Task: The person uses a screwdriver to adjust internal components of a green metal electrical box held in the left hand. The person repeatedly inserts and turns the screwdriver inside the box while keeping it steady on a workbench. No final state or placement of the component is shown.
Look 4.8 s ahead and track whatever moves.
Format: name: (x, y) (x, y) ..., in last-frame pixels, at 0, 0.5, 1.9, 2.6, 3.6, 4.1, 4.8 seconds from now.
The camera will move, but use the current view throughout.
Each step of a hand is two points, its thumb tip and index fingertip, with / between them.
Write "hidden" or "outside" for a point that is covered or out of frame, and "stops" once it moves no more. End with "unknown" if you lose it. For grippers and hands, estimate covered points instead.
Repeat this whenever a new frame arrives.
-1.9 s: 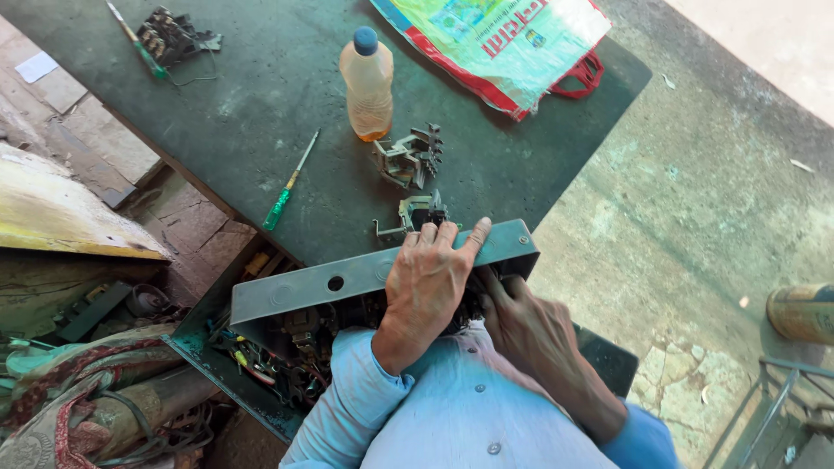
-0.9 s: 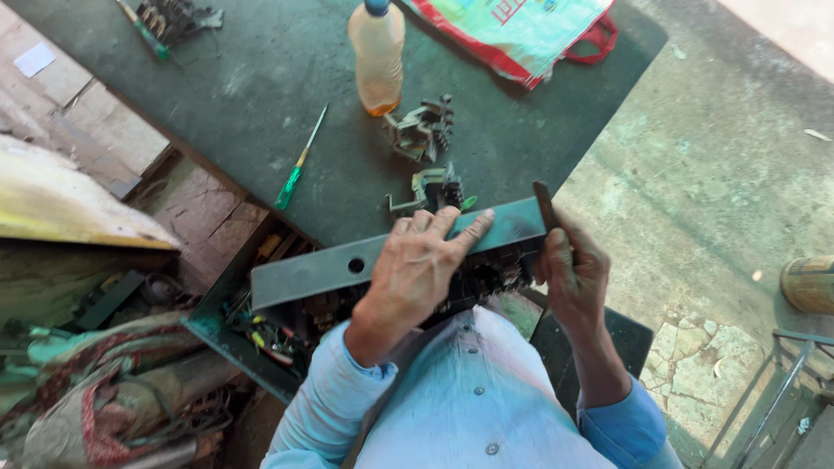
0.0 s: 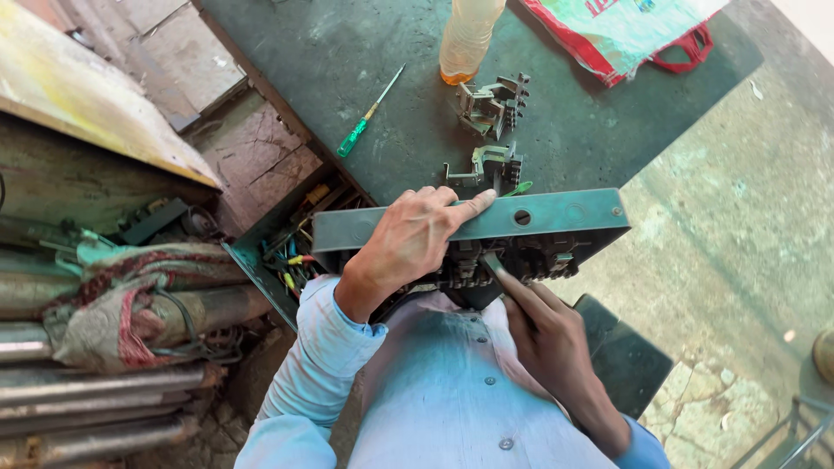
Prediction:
green metal electrical box: (467, 234) (444, 226) (448, 231) (445, 229) (443, 234) (444, 223) (447, 223)
flat metal file: (503, 275) hidden hidden hidden (459, 268) hidden hidden
left hand: (451, 222)/(490, 189) (429, 214)/(471, 182) (434, 233)/(469, 197) (435, 238)/(467, 191) (446, 265)/(468, 195) (449, 251)/(469, 187) (448, 245)/(472, 185)
right hand: (516, 299)/(507, 270) (452, 282)/(456, 252) (455, 272)/(459, 253) (454, 282)/(457, 246) (454, 286)/(459, 241) (450, 282)/(456, 253) (454, 281)/(459, 253)

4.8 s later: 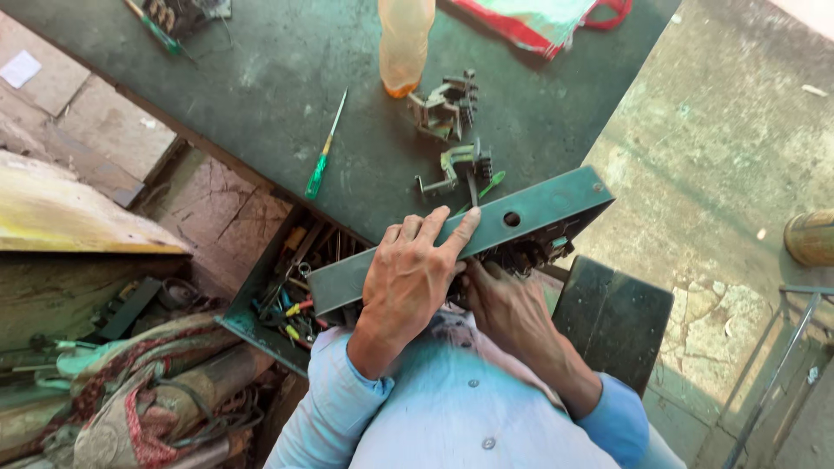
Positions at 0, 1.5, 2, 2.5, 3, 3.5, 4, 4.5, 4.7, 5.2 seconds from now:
flat metal file: hidden hidden (476, 274) (478, 277) (480, 279) (507, 284) (491, 283) (475, 281) stops
left hand: (465, 266)/(477, 204) (467, 283)/(471, 206) (469, 282)/(473, 212) (461, 270)/(477, 211) (472, 289)/(476, 213) (471, 280)/(472, 211) (474, 282)/(474, 215) (482, 301)/(473, 214) (479, 291)/(475, 210) (481, 298)/(476, 212)
right hand: (475, 296)/(472, 268) (474, 304)/(470, 261) (474, 302)/(470, 261) (476, 302)/(474, 274) (476, 304)/(470, 260) (525, 325)/(513, 286) (471, 300)/(472, 280) (477, 304)/(470, 259) stops

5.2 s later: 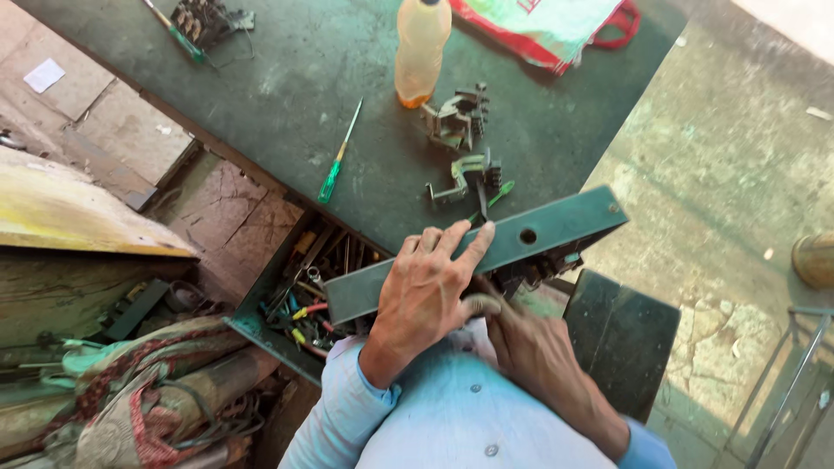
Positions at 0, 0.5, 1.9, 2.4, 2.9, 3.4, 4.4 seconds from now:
flat metal file: (486, 287) hidden hidden hidden (488, 286) (543, 297) hidden
left hand: (489, 302)/(484, 217) (483, 288)/(479, 217) (480, 283)/(483, 215) (481, 283)/(485, 216) (479, 287)/(486, 221) (472, 271)/(482, 220) (483, 291)/(483, 222)
right hand: (486, 309)/(479, 269) (483, 309)/(481, 284) (488, 309)/(484, 282) (487, 309)/(480, 286) (498, 319)/(490, 286) (569, 304)/(531, 287) (480, 315)/(482, 291)

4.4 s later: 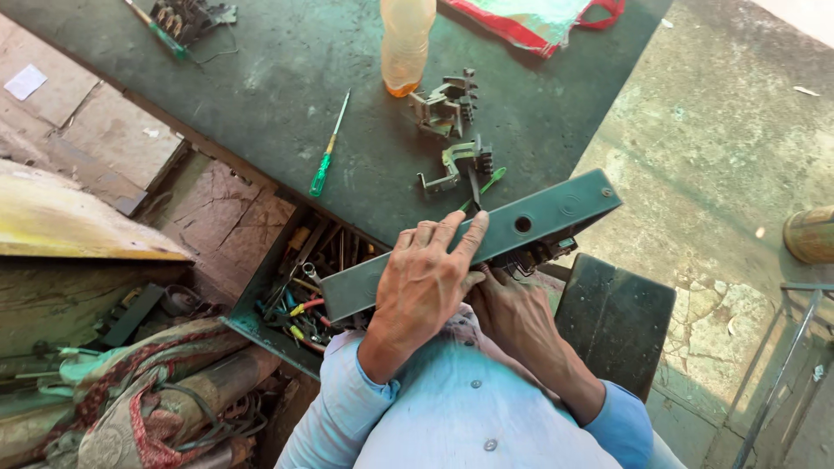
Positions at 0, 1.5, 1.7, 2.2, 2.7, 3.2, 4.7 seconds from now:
right hand: (479, 304)/(481, 280) (487, 301)/(480, 273) (484, 304)/(482, 285) (487, 299)/(482, 260) (484, 302)/(482, 266) (487, 299)/(484, 256) (485, 301)/(481, 263)

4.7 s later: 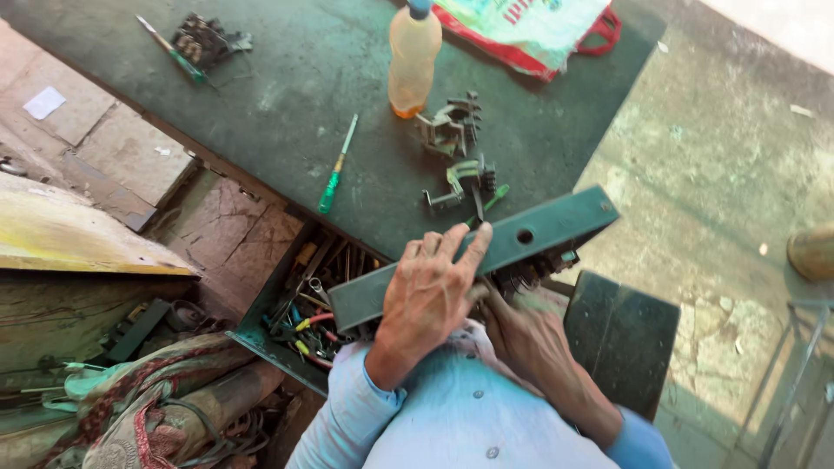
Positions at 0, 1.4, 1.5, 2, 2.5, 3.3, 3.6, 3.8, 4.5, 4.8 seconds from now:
left hand: (479, 291)/(481, 224) (457, 270)/(477, 220) (455, 271)/(476, 219) (458, 276)/(476, 219) (463, 284)/(473, 218) (466, 279)/(479, 217) (454, 266)/(477, 216) (456, 263)/(478, 215) (478, 284)/(476, 215) (468, 270)/(476, 213)
right hand: (482, 312)/(477, 275) (520, 321)/(505, 280) (518, 313)/(506, 273) (479, 296)/(481, 275) (493, 285)/(487, 275) (497, 274)/(487, 269) (508, 276)/(493, 264) (498, 274)/(481, 268) (497, 274)/(478, 268) (497, 277)/(487, 274)

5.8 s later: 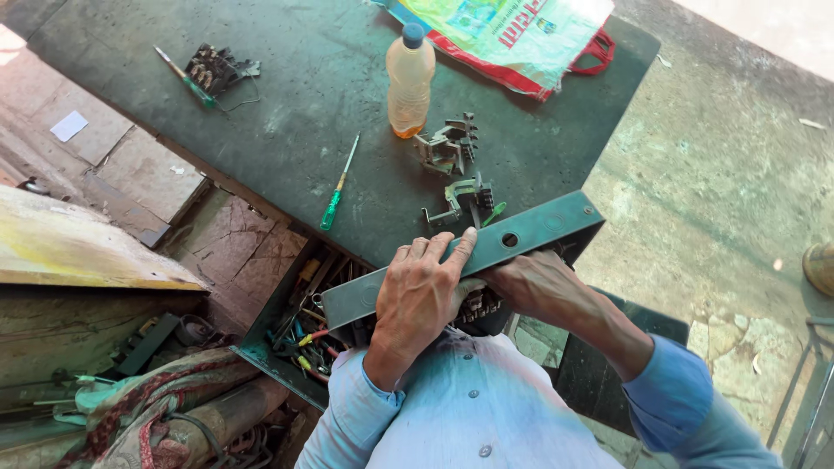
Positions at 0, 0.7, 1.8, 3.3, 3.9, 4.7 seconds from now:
right hand: (495, 281)/(490, 277) (494, 283)/(485, 277) (499, 281)/(481, 273) (492, 285)/(473, 278) (496, 285)/(477, 277) (495, 281)/(482, 274)

